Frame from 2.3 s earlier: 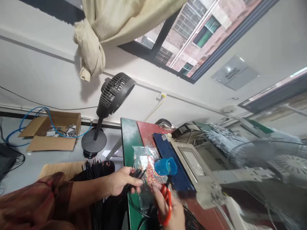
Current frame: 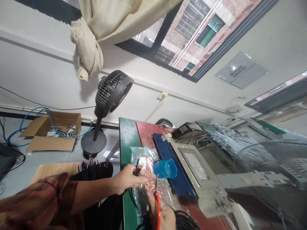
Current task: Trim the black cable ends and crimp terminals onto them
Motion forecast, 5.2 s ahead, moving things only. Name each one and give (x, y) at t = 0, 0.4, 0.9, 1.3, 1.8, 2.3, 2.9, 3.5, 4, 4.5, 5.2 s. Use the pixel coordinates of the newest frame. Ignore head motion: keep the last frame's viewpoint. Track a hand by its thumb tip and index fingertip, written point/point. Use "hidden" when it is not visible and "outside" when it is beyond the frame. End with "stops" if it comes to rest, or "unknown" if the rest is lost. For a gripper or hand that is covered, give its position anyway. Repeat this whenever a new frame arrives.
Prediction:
red-handled scissors: (157, 204) (164, 207) (163, 209) (160, 207) (159, 208) (160, 207) (161, 206) (164, 208) (190, 185) (186, 181) (240, 182)
bunch of black cables: (137, 172) (136, 183) (137, 183) (136, 181) (136, 181) (135, 181) (133, 179) (128, 175) (136, 178) (141, 176) (142, 180)
single black cable: hidden hidden hidden hidden hidden hidden hidden hidden (180, 180) (180, 183) (229, 182)
left hand: (150, 181)/(149, 181) (151, 195)/(149, 197) (150, 195)/(147, 200) (151, 193)/(148, 198) (150, 191)/(149, 192) (150, 193)/(148, 191) (147, 185)/(144, 183) (142, 173)/(142, 181) (143, 183)/(141, 183) (149, 175)/(144, 181) (154, 187)/(153, 191)
right hand: (148, 193)/(148, 210) (157, 192)/(152, 201) (156, 192)/(153, 207) (153, 191)/(151, 204) (154, 192)/(151, 206) (154, 191)/(150, 206) (149, 193)/(149, 197) (164, 198)/(166, 190) (179, 172)/(179, 185) (177, 171)/(176, 181) (220, 167)/(223, 180)

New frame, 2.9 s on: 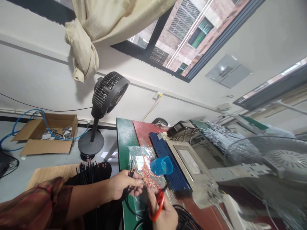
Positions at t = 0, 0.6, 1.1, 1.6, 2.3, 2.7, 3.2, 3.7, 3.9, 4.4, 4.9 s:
red-handled scissors: (158, 202) (161, 203) (185, 180) (181, 176) (229, 175) (217, 167) stops
bunch of black cables: (131, 178) (127, 174) (134, 177) (139, 175) (140, 178) stops
single black cable: hidden hidden (176, 176) (175, 179) (219, 175) (212, 169) (209, 167) stops
left hand: (145, 183)/(142, 181) (140, 171)/(140, 179) (141, 181)/(140, 181) (147, 173)/(142, 179) (151, 184)/(150, 188) (152, 185)/(150, 189) (153, 185)/(150, 190) (153, 184)/(153, 188) stops
right hand: (147, 190)/(148, 194) (161, 193)/(163, 186) (175, 168)/(174, 181) (173, 168)/(172, 177) (211, 161)/(214, 174) (205, 157)/(208, 169) (202, 155)/(205, 168) (202, 155)/(206, 167) (204, 155)/(207, 168) (205, 157)/(208, 169) (205, 159)/(210, 168)

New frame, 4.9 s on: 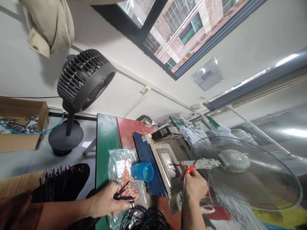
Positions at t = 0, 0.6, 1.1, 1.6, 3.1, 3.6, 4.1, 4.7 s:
red-handled scissors: (189, 170) (189, 170) (188, 187) (157, 191) hidden (137, 222) (138, 216) hidden
bunch of black cables: (118, 195) (118, 195) (118, 194) (117, 193) (110, 209) (106, 211) (107, 188) (111, 181)
single black cable: (184, 171) (184, 171) (180, 186) (153, 187) hidden hidden hidden hidden
left hand: (132, 204)/(131, 204) (132, 205)/(131, 203) (131, 203)/(130, 203) (129, 200)/(124, 198) (127, 219)/(125, 210) (124, 224)/(119, 219) (126, 194)/(123, 191) (126, 192)/(124, 190)
right hand: (183, 163)/(185, 170) (182, 164)/(184, 170) (175, 175)/(175, 182) (153, 180)/(152, 182) unknown

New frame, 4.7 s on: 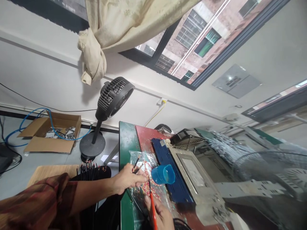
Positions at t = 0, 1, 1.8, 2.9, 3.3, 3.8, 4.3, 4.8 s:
red-handled scissors: hidden (161, 209) (159, 211) (159, 211) (161, 210) (162, 209) (142, 209) (189, 191)
bunch of black cables: (134, 171) (137, 184) (137, 186) (137, 186) (136, 184) (135, 183) (132, 185) (132, 180)
left hand: (147, 180)/(146, 180) (151, 196)/(147, 196) (151, 196)/(144, 199) (152, 196)/(146, 203) (149, 191)/(145, 195) (148, 189)/(144, 188) (146, 181)/(141, 187) (142, 178)/(142, 184)

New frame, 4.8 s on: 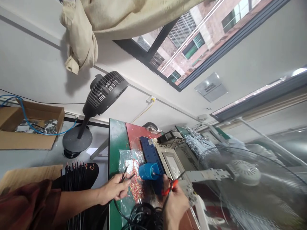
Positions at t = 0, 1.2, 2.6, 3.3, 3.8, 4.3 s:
red-handled scissors: (171, 187) (196, 184) (191, 173) (190, 172) (190, 172) hidden
single black cable: (167, 183) (192, 184) (189, 175) (188, 174) (187, 174) hidden
left hand: (132, 179)/(132, 183) (132, 181)/(127, 188) stops
right hand: (166, 176)/(165, 188) (190, 173)/(187, 178) (185, 166)/(186, 171) stops

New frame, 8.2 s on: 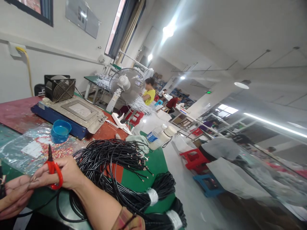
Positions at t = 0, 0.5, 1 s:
red-handled scissors: (53, 171) (51, 175) (59, 167)
right hand: (32, 186)/(35, 179) (32, 191)/(34, 185) (44, 167)/(41, 171)

